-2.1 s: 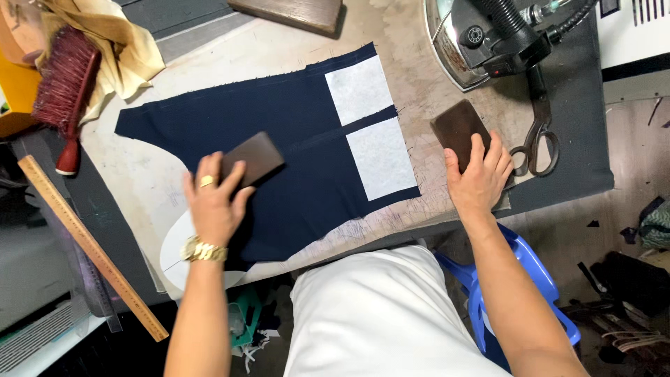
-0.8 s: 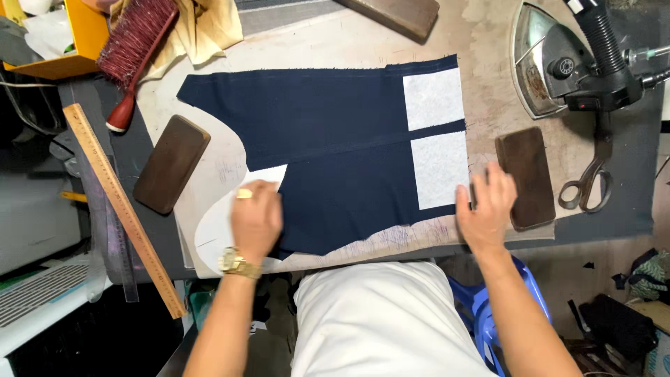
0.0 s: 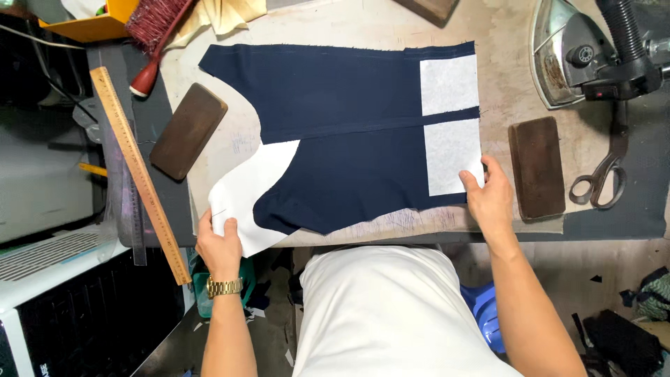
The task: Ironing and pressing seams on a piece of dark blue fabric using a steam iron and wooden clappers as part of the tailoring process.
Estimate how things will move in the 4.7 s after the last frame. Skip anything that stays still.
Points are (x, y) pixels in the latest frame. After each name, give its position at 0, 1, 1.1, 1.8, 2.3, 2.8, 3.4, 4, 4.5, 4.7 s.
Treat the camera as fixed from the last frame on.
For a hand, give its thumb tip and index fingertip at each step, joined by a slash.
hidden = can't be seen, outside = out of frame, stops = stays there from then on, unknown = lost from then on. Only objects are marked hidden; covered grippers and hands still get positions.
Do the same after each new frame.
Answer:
left hand: (230, 220)/(209, 210) (270, 140)/(256, 116) (284, 126)/(270, 100) (295, 67)/(277, 42) (327, 89)/(329, 61) (325, 85)/(324, 60) (302, 145)/(291, 115) (290, 148)/(268, 120) (319, 148)/(314, 123) (376, 150)/(383, 131)
right hand: (460, 173)/(481, 158) (409, 126)/(431, 104) (406, 120)/(429, 99) (373, 81)/(396, 60) (365, 77)/(382, 55) (372, 82)/(379, 61) (402, 118)/(418, 94) (419, 121)/(440, 99) (438, 153)/(455, 139) (451, 171)/(468, 159)

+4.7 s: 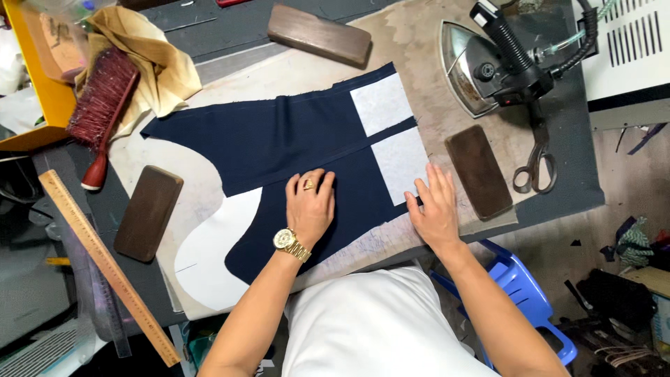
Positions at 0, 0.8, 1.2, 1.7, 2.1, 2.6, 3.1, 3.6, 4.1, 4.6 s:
dark brown rectangular clapper: (478, 172) (386, 105) (391, 105) stops
steam iron with black handle: (495, 69) (495, 69) (495, 69) (506, 99) (370, 182) (406, 195) (418, 191) (419, 197) (457, 212) (450, 169)
left hand: (331, 189)/(333, 172) (339, 176)/(341, 162) (339, 76)/(347, 55) (297, 227)/(301, 218) (287, 246)/(281, 238) (283, 247)/(278, 240) (282, 249)/(279, 243) (273, 253)/(271, 245) (151, 234)/(125, 225) (385, 223)/(392, 210)
right hand: (404, 193)/(416, 179) (402, 118)/(401, 89) (513, 91)/(514, 65) (506, 71)/(525, 88) (345, 215)/(366, 189) (393, 238)/(411, 208) (399, 217)/(423, 201) (405, 233)/(424, 210) (444, 219)/(463, 204) (430, 174)/(454, 165)

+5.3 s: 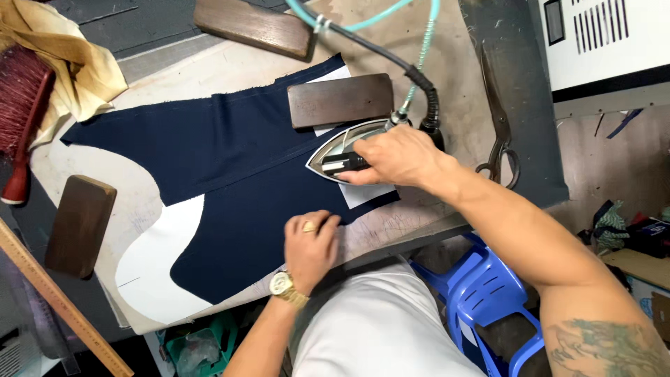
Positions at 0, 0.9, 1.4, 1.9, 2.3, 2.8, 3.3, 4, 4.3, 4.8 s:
dark brown rectangular clapper: (81, 226) (64, 230) (333, 167) (383, 252) (272, 273) (207, 225) (195, 233) (232, 216) (319, 189) (322, 293)
steam iron with black handle: (368, 154) (372, 215) (384, 230) (461, 238) (316, 188) (317, 225) (320, 235) (329, 253) (344, 260) (366, 273)
left hand: (334, 231)/(337, 218) (91, 240)/(45, 229) (330, 191)/(329, 164) (382, 273)/(391, 253) (274, 295)/(267, 270) (214, 245)/(196, 227) (219, 282)/(224, 270) (232, 241)/(219, 218) (311, 213)/(317, 189) (311, 306)/(319, 293)
right hand: (344, 181)/(374, 157) (350, 246)/(382, 223) (354, 261)/(387, 242) (453, 255)/(479, 237) (288, 218)/(318, 191) (294, 262)/(329, 239) (301, 274)/(333, 249) (303, 290)/(336, 269) (315, 298)/(348, 277) (356, 283)/(373, 273)

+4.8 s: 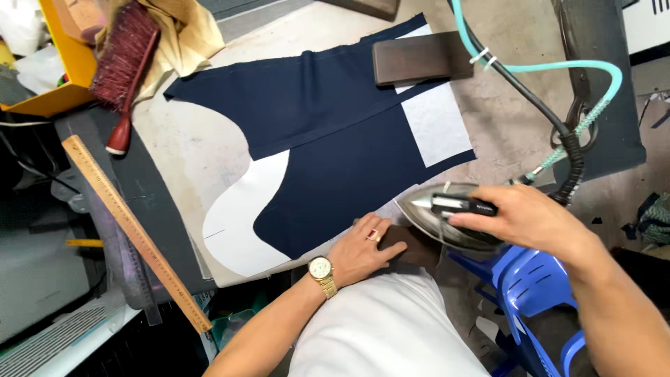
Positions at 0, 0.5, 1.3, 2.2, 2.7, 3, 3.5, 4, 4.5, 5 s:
dark brown rectangular clapper: (403, 246) (204, 188) (183, 185) (183, 185) (183, 185) (183, 185) (181, 178) (142, 207) (193, 193) (205, 204)
steam iron with black handle: (464, 215) (339, 184) (352, 257) (281, 226) (294, 286) (288, 215) (242, 210) (201, 237) (215, 279) (295, 263)
left hand: (390, 260)/(405, 242) (212, 213)/(193, 193) (294, 230)/(295, 216) (193, 268)/(193, 264) (209, 225)/(208, 217) (223, 248)/(223, 235) (183, 208)/(165, 185) (144, 240)/(123, 217) (189, 229)/(174, 204) (205, 234)/(193, 215)
right hand: (456, 222)/(469, 217) (311, 211)/(344, 194) (334, 300)/(360, 277) (249, 255)/(283, 237) (270, 305)/(305, 287) (266, 213)/(305, 211) (217, 197)/(246, 207) (162, 235)/(207, 237) (173, 298)/(214, 287) (279, 266)/(317, 254)

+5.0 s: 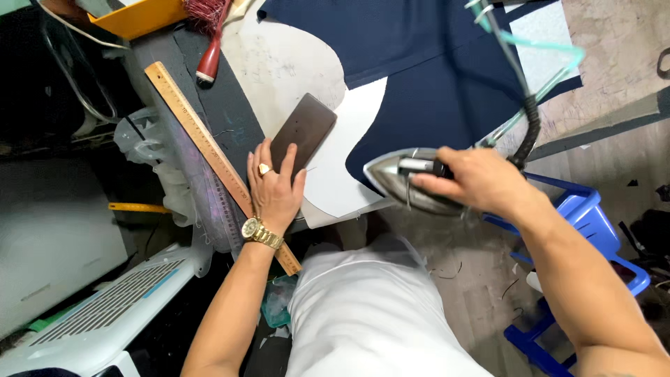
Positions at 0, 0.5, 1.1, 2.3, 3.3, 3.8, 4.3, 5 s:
dark brown rectangular clapper: (298, 138) (282, 134) (276, 132) (359, 183) (412, 131) (437, 153) (457, 111) (535, 90)
steam iron with black handle: (429, 182) (393, 143) (374, 197) (524, 155) (489, 186) (592, 126) (578, 60) outside
left hand: (304, 168)/(295, 146) (289, 164)/(277, 138) (287, 162)/(272, 138) (367, 209)/(358, 188) (414, 156)/(409, 135) (437, 181)/(434, 159) (471, 135)/(461, 118) (532, 119)/(535, 90)
right hand: (418, 183)/(447, 174) (365, 159)/(395, 152) (350, 237)/(372, 214) (511, 166)/(532, 160) (475, 220)/(500, 204) (586, 133)/(610, 124) (583, 92)/(600, 67) outside

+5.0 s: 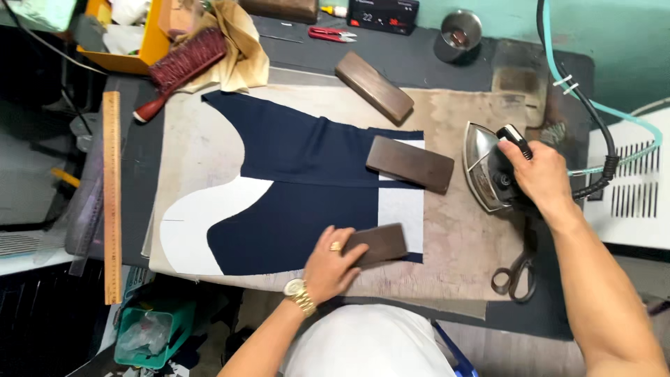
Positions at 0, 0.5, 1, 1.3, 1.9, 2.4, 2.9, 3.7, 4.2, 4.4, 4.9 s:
dark blue fabric piece with white interfacing: (304, 183) (304, 183) (304, 183) (304, 183) (304, 183) (319, 189) stops
dark brown rectangular clapper: (368, 246) (155, 181) (171, 163) (171, 162) (172, 154) stops
dark brown rectangular clapper: (409, 164) (408, 162) (358, 117) (308, 77) (320, 72) stops
thick brown rectangular clapper: (374, 88) (374, 88) (374, 88) (375, 69) (388, 59) stops
left hand: (358, 268)/(365, 246) (170, 199)/(147, 179) (186, 181)/(163, 163) (188, 178)/(164, 162) (211, 182)/(196, 158) (250, 221)/(238, 200) (248, 225)/(233, 207) (319, 260)/(315, 244) (284, 222)/(289, 215) (317, 173)/(323, 165) (367, 163)/(379, 148)
right hand: (503, 142)/(526, 169) (405, 188)/(415, 163) (358, 135)/(367, 121) (308, 94)/(316, 79) (385, 209)/(397, 192) (393, 225)/(407, 210) (391, 224)/(405, 211) (323, 280)/(324, 269) (391, 245)/(398, 240) (389, 262)/(396, 254) (368, 268)/(372, 263)

